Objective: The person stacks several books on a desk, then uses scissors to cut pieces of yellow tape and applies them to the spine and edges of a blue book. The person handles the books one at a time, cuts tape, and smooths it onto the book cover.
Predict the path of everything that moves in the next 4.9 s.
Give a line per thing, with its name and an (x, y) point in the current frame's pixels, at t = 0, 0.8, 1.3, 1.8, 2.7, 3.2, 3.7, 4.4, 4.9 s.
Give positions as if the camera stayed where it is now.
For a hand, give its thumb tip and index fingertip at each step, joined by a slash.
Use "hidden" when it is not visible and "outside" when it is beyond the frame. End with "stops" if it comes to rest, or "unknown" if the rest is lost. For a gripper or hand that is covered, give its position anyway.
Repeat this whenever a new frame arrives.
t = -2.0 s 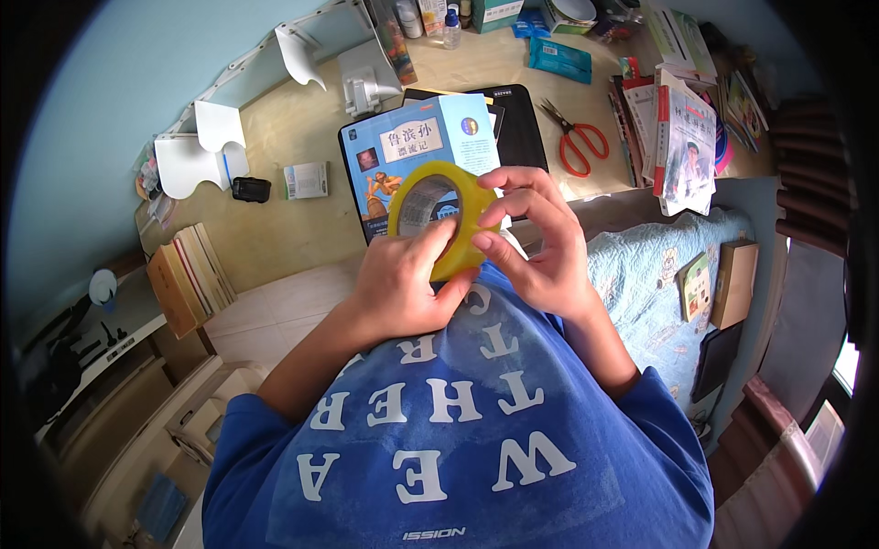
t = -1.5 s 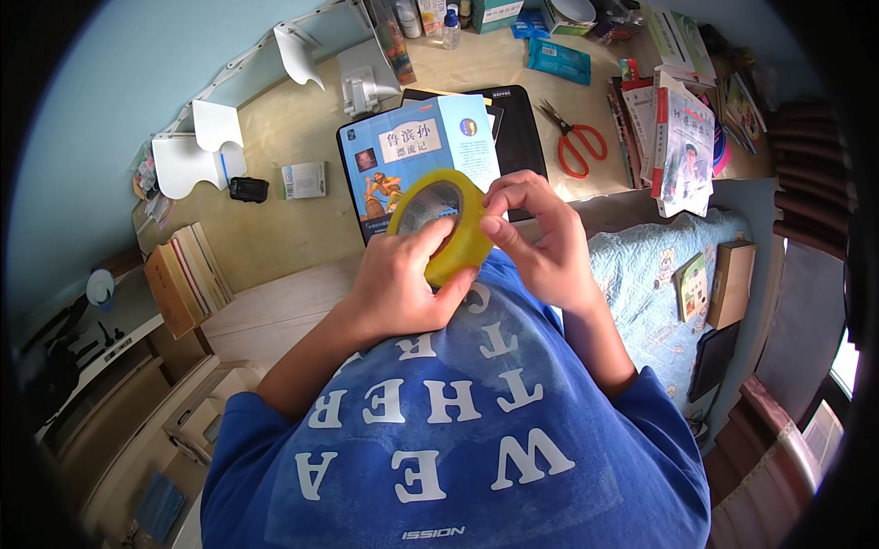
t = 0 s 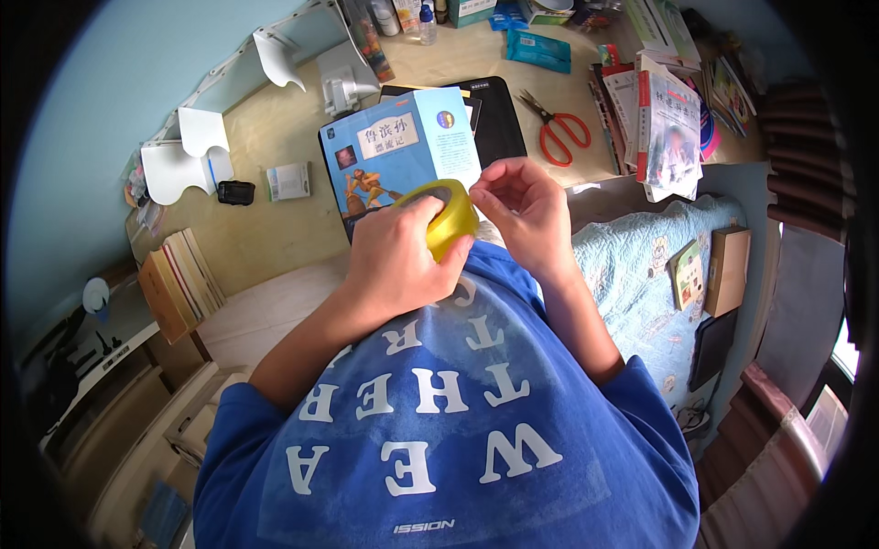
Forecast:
yellow tape roll: (437, 217) (407, 207) (415, 191) (416, 198) (469, 185) (458, 181) (430, 174) (418, 192) (424, 202)
red-handled scissors: (555, 126) (555, 126) (555, 126) (549, 120) (556, 247) (543, 227) (512, 211) (488, 231) (489, 243)
left hand: (467, 238)/(440, 229) (443, 228)/(423, 211) (441, 222)/(422, 192) (441, 228)/(421, 201) (490, 233)/(478, 198) (481, 233)/(471, 196) (459, 227)/(444, 191) (442, 248)/(431, 211) (444, 258)/(434, 225)
right hand: (474, 194)/(485, 179) (455, 245)/(431, 204) (556, 148)/(562, 139) (549, 139)/(564, 120) (506, 267)/(539, 231) (484, 266)/(535, 207) (466, 253)/(521, 195) (458, 246)/(513, 218) (474, 243)/(520, 226)

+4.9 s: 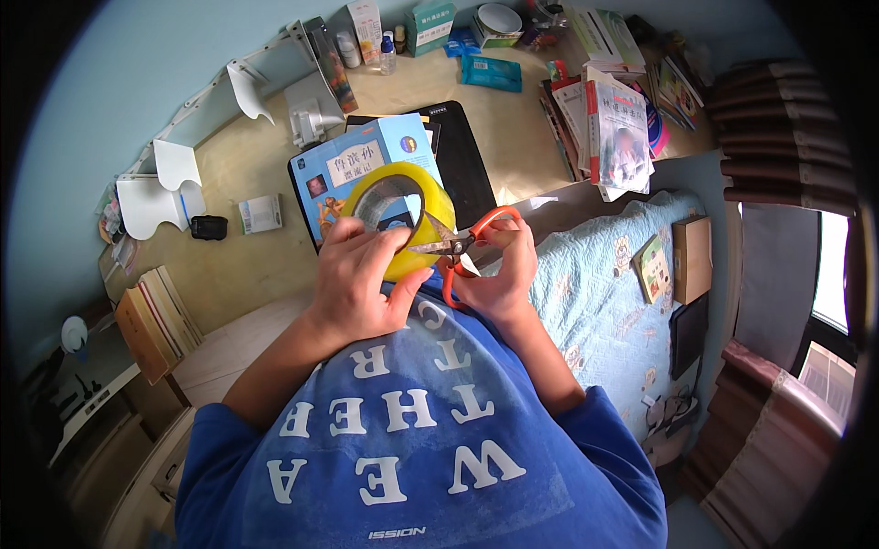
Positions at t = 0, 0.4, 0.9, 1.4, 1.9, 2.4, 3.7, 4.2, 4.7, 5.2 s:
yellow tape roll: (398, 218) (395, 224) (391, 228) (391, 219) (262, 266) (253, 271) stops
red-handled scissors: (463, 246) (460, 250) (460, 255) (485, 234) (457, 249) (391, 296) (411, 323) (522, 174) (507, 158) (493, 164)
left hand: (420, 270)/(409, 239) (419, 276)/(408, 243) (417, 280)/(405, 248) (414, 265)/(398, 234) (288, 272)/(275, 268) (276, 264)/(263, 250) (346, 271)/(359, 277) (444, 236)/(454, 234) (442, 240)/(443, 242) (354, 287)/(353, 282)
right hand: (445, 256)/(487, 235) (448, 256)/(486, 243) (449, 255)/(482, 255) (465, 235)/(500, 239) (448, 254)/(474, 244) (376, 301)/(399, 279) (393, 342)/(410, 313) (515, 181)/(530, 176) (510, 163)/(516, 158) (472, 153)/(478, 156)

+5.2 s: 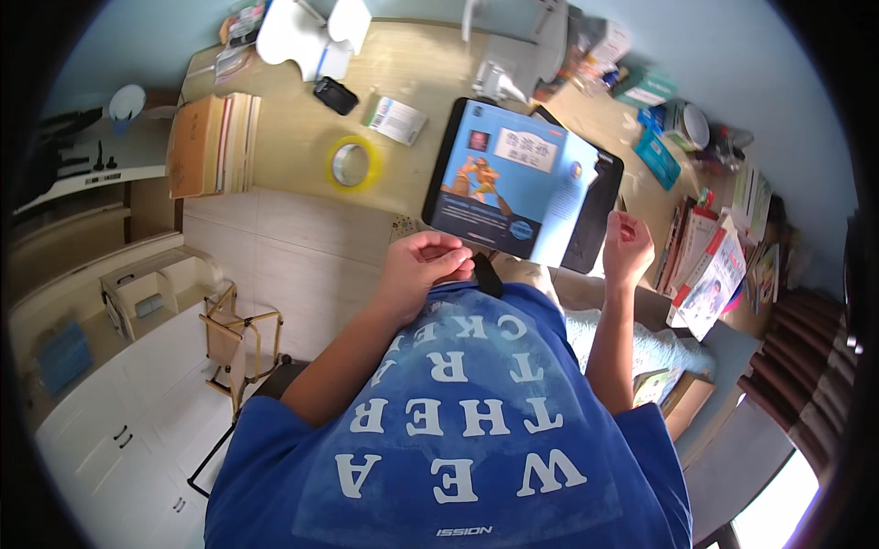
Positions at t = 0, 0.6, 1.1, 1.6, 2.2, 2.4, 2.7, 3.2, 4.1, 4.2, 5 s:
yellow tape roll: (353, 165) (353, 165) (353, 165) (353, 165) (353, 165) (353, 165) (353, 165) (353, 165) (373, 213) (371, 221) (330, 209)
left hand: (460, 252)/(459, 246) (295, 255)/(292, 250) (291, 241)/(287, 236) (306, 228)/(301, 215) (284, 151)/(275, 142) (283, 143)/(274, 133) (280, 138)/(271, 130) (340, 169)/(336, 154) (343, 261)/(350, 239) (346, 274)/(346, 255) (312, 265)/(311, 247)
right hand: (614, 214)/(615, 219) (355, 201)/(364, 198) (366, 217)/(374, 216) (387, 218)/(396, 218) (386, 210)/(393, 211) (389, 212)/(397, 214) (397, 217)/(405, 218) (407, 223)/(415, 226) (368, 248)/(390, 205) (363, 263)/(370, 213) (340, 245)/(340, 235)

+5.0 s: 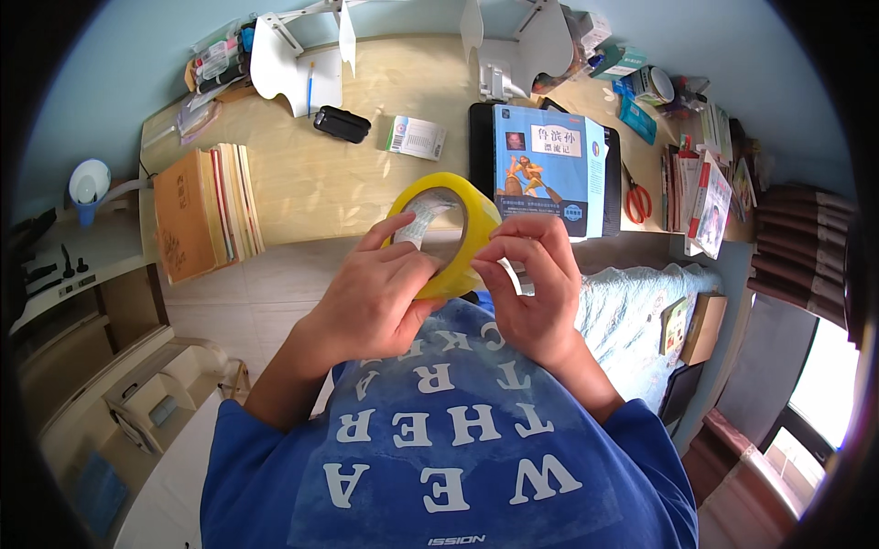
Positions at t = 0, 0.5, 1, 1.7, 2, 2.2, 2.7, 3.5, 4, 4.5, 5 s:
yellow tape roll: (444, 233) (422, 222) (431, 224) (442, 244) (442, 252) (441, 247) (427, 246) (456, 260) (454, 269) (529, 277) (635, 267)
left hand: (430, 301)/(434, 279) (427, 290)/(422, 269) (433, 290)/(432, 268) (446, 303)/(440, 285) (451, 309)/(441, 290) (448, 305)/(440, 287) (437, 304)/(430, 283) (458, 282)/(446, 271) (477, 291)/(451, 283) (549, 290)/(517, 293) (651, 272)/(625, 279)
right hand: (475, 267)/(489, 254) (462, 247)/(468, 226) (465, 248)/(475, 233) (483, 248)/(492, 241) (491, 251)/(504, 242) (488, 257)/(503, 220) (473, 249)/(476, 237) (498, 234)/(498, 234) (500, 254)/(509, 247) (566, 264)/(571, 258) (641, 255)/(644, 250)

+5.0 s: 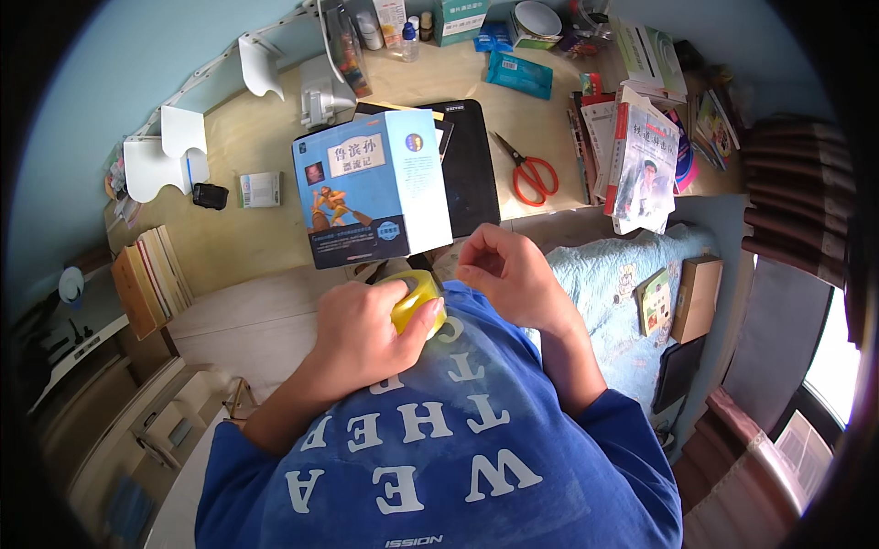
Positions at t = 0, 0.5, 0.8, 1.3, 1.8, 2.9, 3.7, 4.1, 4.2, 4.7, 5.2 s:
yellow tape roll: (412, 302) (485, 276) (491, 269) (495, 260) (477, 260) (460, 250) (475, 232) (416, 218) (415, 215) (396, 229) (272, 303)
red-handled scissors: (526, 169) (526, 169) (526, 169) (526, 169) (526, 169) (521, 170) (494, 213) (460, 212) (460, 212) (467, 201) (475, 213)
left hand: (437, 306)/(402, 318) (509, 267)/(471, 287) (512, 264)/(477, 285) (512, 259)/(486, 265) (503, 256)/(473, 278) (480, 257)/(456, 263) (458, 246)/(455, 248) (395, 214)/(417, 217) (395, 209)/(415, 218) (382, 235)/(399, 242) (320, 337)/(292, 302)
right hand: (461, 272)/(466, 264) (526, 244)/(529, 236) (533, 237)/(535, 231) (525, 244)/(530, 234) (526, 231)/(531, 221) (527, 191)/(537, 178) (493, 241)/(492, 245) (471, 204)/(475, 197) (469, 197)/(482, 197) (465, 190)/(481, 183) (491, 190)/(497, 192)

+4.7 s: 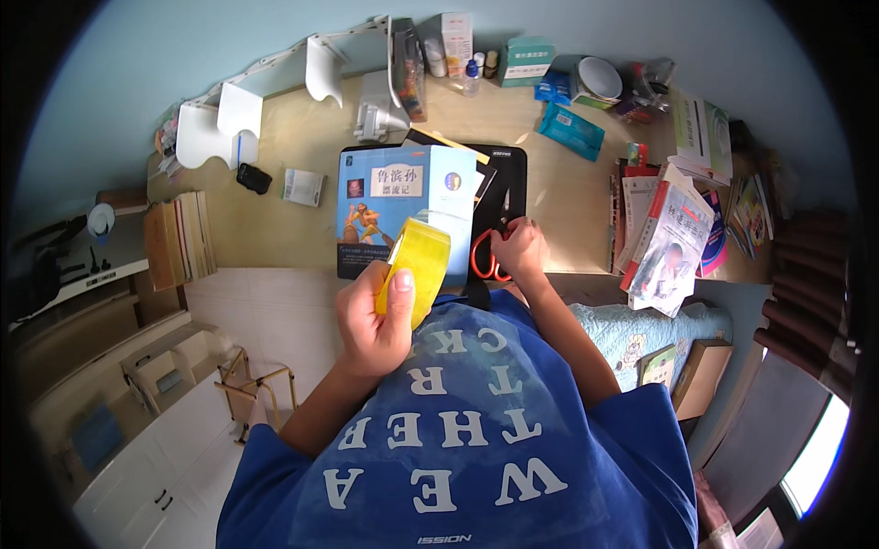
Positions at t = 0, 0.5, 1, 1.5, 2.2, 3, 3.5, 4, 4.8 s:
yellow tape roll: (413, 270) (288, 304) (185, 359) (175, 389) (182, 335) (191, 334) (184, 322) (190, 317) (193, 326)
red-handled scissors: (493, 247) (494, 264) (203, 379) (179, 384) (197, 373) (163, 360) (145, 350) (147, 344) (160, 344)
left hand: (399, 275)/(415, 281) (324, 347)/(307, 309) (201, 380)/(189, 354) (186, 403)/(176, 382) (203, 371)/(190, 339) (212, 372)/(198, 347) (204, 358)/(191, 335) (209, 351)/(196, 328) (210, 357)/(199, 336)
right hand: (495, 233)/(512, 230) (517, 242)/(523, 244) (258, 340)/(259, 350) (211, 361)/(240, 349) (273, 357)/(275, 330) (253, 351)/(245, 310) (232, 337)/(222, 302) (233, 332)/(233, 314) (237, 328)/(236, 310)

